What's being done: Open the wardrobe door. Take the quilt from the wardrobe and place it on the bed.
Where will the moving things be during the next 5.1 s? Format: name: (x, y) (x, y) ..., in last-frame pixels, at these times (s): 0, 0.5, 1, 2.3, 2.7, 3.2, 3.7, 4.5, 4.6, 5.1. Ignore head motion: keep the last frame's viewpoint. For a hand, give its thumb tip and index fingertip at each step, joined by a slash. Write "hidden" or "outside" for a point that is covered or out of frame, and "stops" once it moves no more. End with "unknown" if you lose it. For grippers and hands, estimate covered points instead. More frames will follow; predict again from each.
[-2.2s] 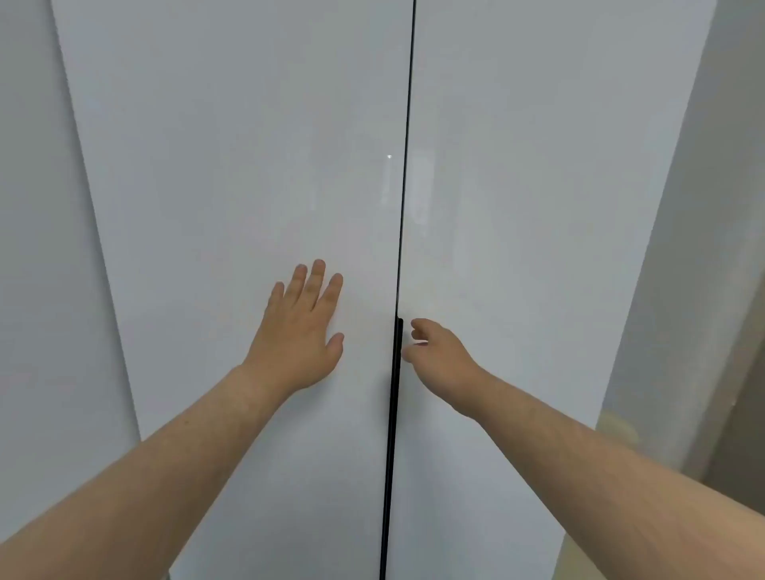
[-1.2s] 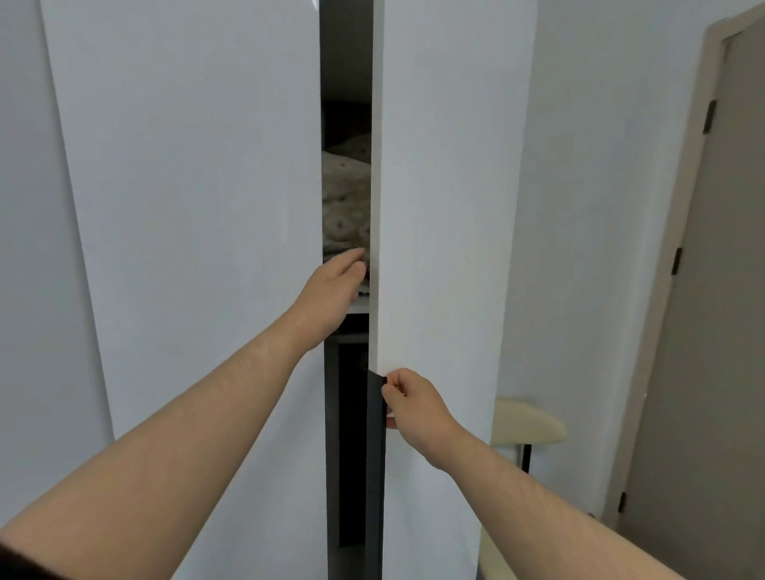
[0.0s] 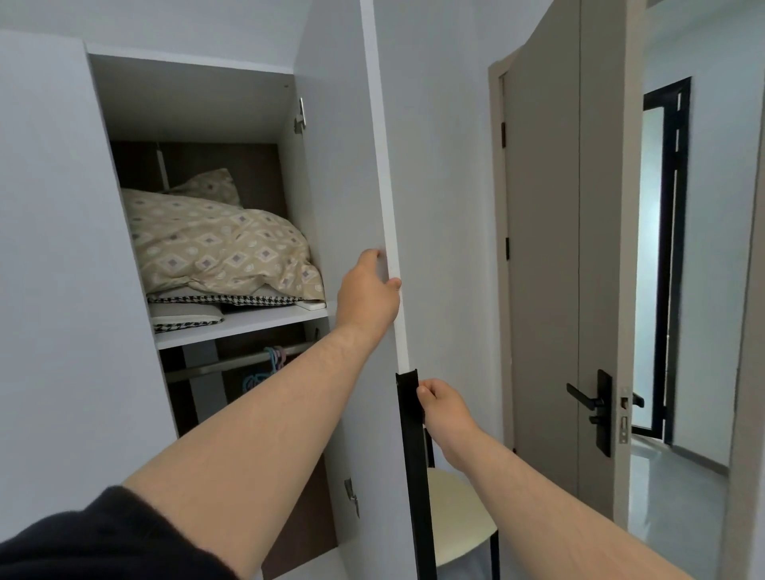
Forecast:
white wardrobe door with black edge handle: (365, 335) (393, 290) stops
plain white wardrobe door: (72, 335) (72, 335) (72, 335) outside outside outside outside outside stops
left hand: (394, 277)/(385, 252) (157, 381)/(131, 347) (138, 343)/(110, 309) (42, 363)/outside outside outside outside (7, 312)/outside (52, 284)/(16, 247) (133, 240)/(108, 221)
right hand: (422, 391)/(410, 398) (260, 398)/(251, 369) (195, 354)/(193, 323) (148, 343)/(156, 325) outside outside outside (130, 259)/(123, 243) (165, 255)/(164, 240) (248, 250)/(265, 236)

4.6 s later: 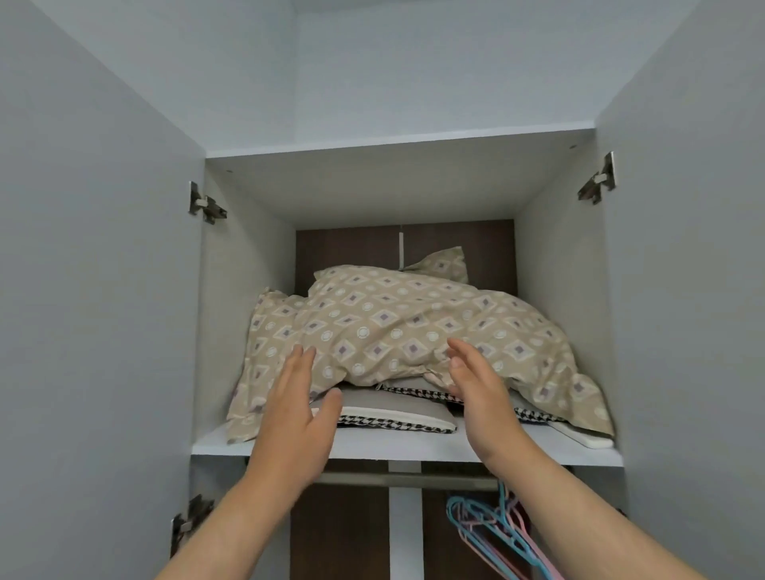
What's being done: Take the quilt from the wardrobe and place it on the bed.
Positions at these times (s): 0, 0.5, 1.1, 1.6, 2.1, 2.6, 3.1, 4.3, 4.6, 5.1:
beige diamond-patterned pillow: (424, 332) (424, 332) (435, 340) (434, 349) (441, 340) (438, 334) (442, 469) hidden hidden hidden
left hand: (336, 383)/(313, 335) (397, 326)/(375, 303) (390, 287)/(365, 305) (391, 309)/(361, 316) (372, 308)/(354, 314) (351, 286)/(330, 293) (311, 374)/(282, 379) unknown
right hand: (448, 358)/(444, 334) (523, 351)/(542, 332) (504, 302)/(523, 321) (486, 334)/(505, 343) (491, 305)/(512, 309) (512, 286)/(540, 290) (585, 412)/(632, 429) unknown

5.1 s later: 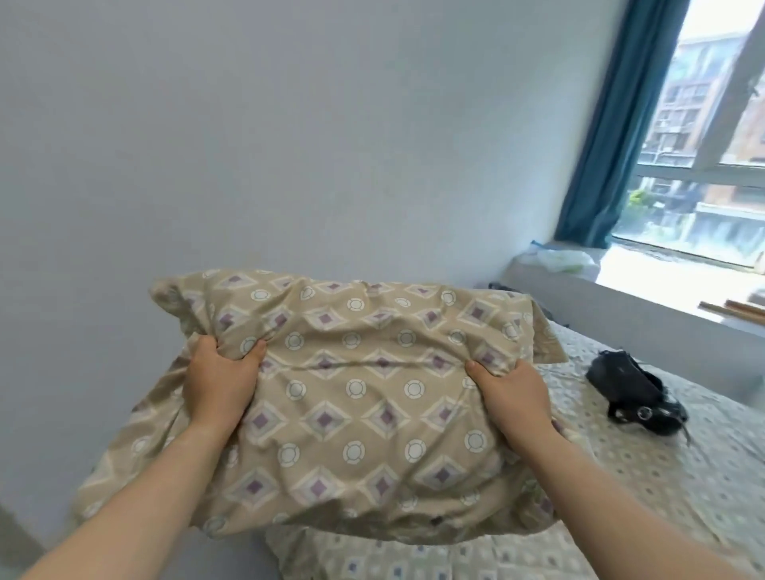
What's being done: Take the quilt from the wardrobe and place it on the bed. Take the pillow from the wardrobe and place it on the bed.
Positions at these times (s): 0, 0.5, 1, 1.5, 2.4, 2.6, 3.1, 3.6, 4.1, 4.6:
beige diamond-patterned pillow: (359, 401) (448, 441) (443, 550) (437, 539) (487, 522) hidden hidden hidden hidden hidden
left hand: (261, 339)/(232, 348) (403, 371)/(389, 367) (420, 463)/(407, 459) (418, 449)/(409, 441) outside unknown
right hand: (468, 356)/(490, 361) (529, 447)/(546, 462) (502, 567)/outside (500, 543)/(535, 562) unknown

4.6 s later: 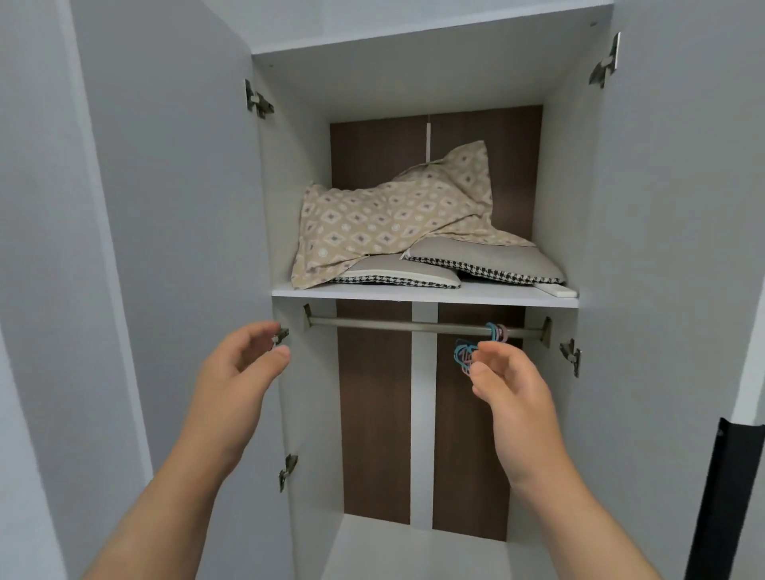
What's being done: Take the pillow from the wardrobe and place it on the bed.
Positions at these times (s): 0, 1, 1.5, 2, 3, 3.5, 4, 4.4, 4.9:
beige diamond-patterned pillow: (394, 215) (394, 215) (390, 222) (390, 225) (402, 223) (436, 328) (422, 439) (419, 507) outside
left hand: (284, 346)/(285, 319) (339, 224)/(326, 214) (364, 205)/(329, 213) (352, 223)/(327, 231) (344, 207)/(338, 214) (368, 298)/(351, 299) (340, 375)/(323, 372) (352, 421)/(335, 422) outside
right hand: (471, 368)/(471, 344) (416, 233)/(426, 221) (444, 198)/(464, 196) (434, 212)/(450, 214) (469, 220)/(494, 214) (519, 331)/(547, 339) (531, 451)/(577, 459) outside unknown

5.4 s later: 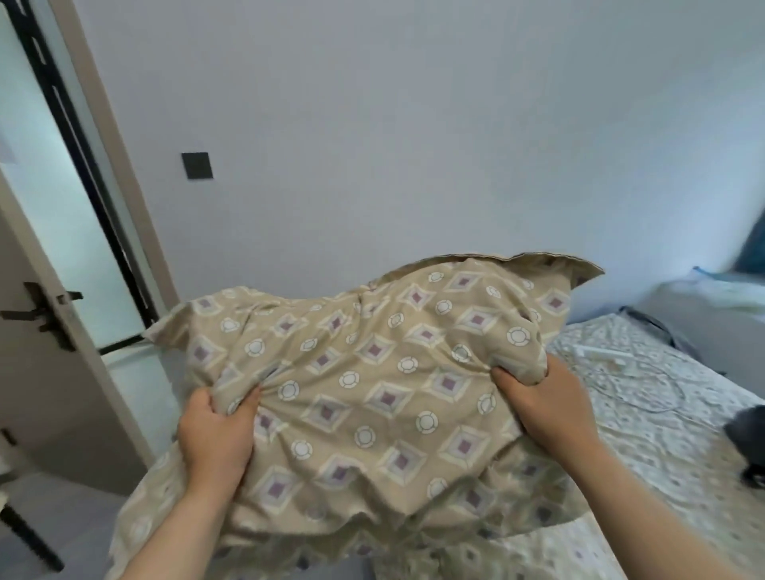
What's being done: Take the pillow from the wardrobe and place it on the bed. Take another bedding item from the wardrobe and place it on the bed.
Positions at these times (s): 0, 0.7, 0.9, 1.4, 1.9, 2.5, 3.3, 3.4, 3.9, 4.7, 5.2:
beige diamond-patterned pillow: (371, 407) (556, 385) (533, 403) (511, 477) (510, 461) stops
left hand: (256, 387)/(234, 395) (499, 327)/(487, 321) (501, 351)/(493, 345) (492, 421)/(481, 416) (519, 411)/(523, 406) (664, 424)/(690, 413) unknown
right hand: (491, 366)/(513, 353) (675, 428)/(716, 454) (622, 456)/(655, 490) (559, 535)/(572, 562) (574, 482)/(611, 516) outside unknown

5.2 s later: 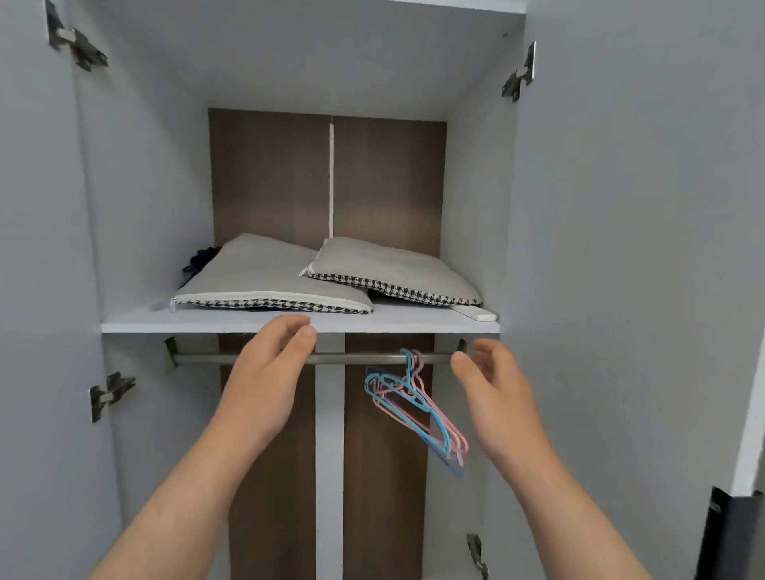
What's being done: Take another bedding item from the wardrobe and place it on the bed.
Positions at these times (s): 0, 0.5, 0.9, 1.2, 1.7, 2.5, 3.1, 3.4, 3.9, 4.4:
grey cushion with houndstooth trim: (392, 271) (392, 271) (391, 266) (386, 269) (377, 246) (328, 314) (296, 526) outside hidden hidden
left hand: (307, 325)/(317, 315) (346, 241)/(341, 238) (367, 247)/(350, 254) (369, 255)/(339, 266) (351, 235)/(326, 234) (280, 321)/(244, 319) (193, 512)/(134, 495) outside outside unknown
right hand: (454, 352)/(467, 336) (427, 269)/(448, 265) (421, 261)/(436, 271) (413, 269)/(439, 282) (414, 241)/(437, 250) (393, 315)/(420, 325) (424, 550)/outside outside unknown

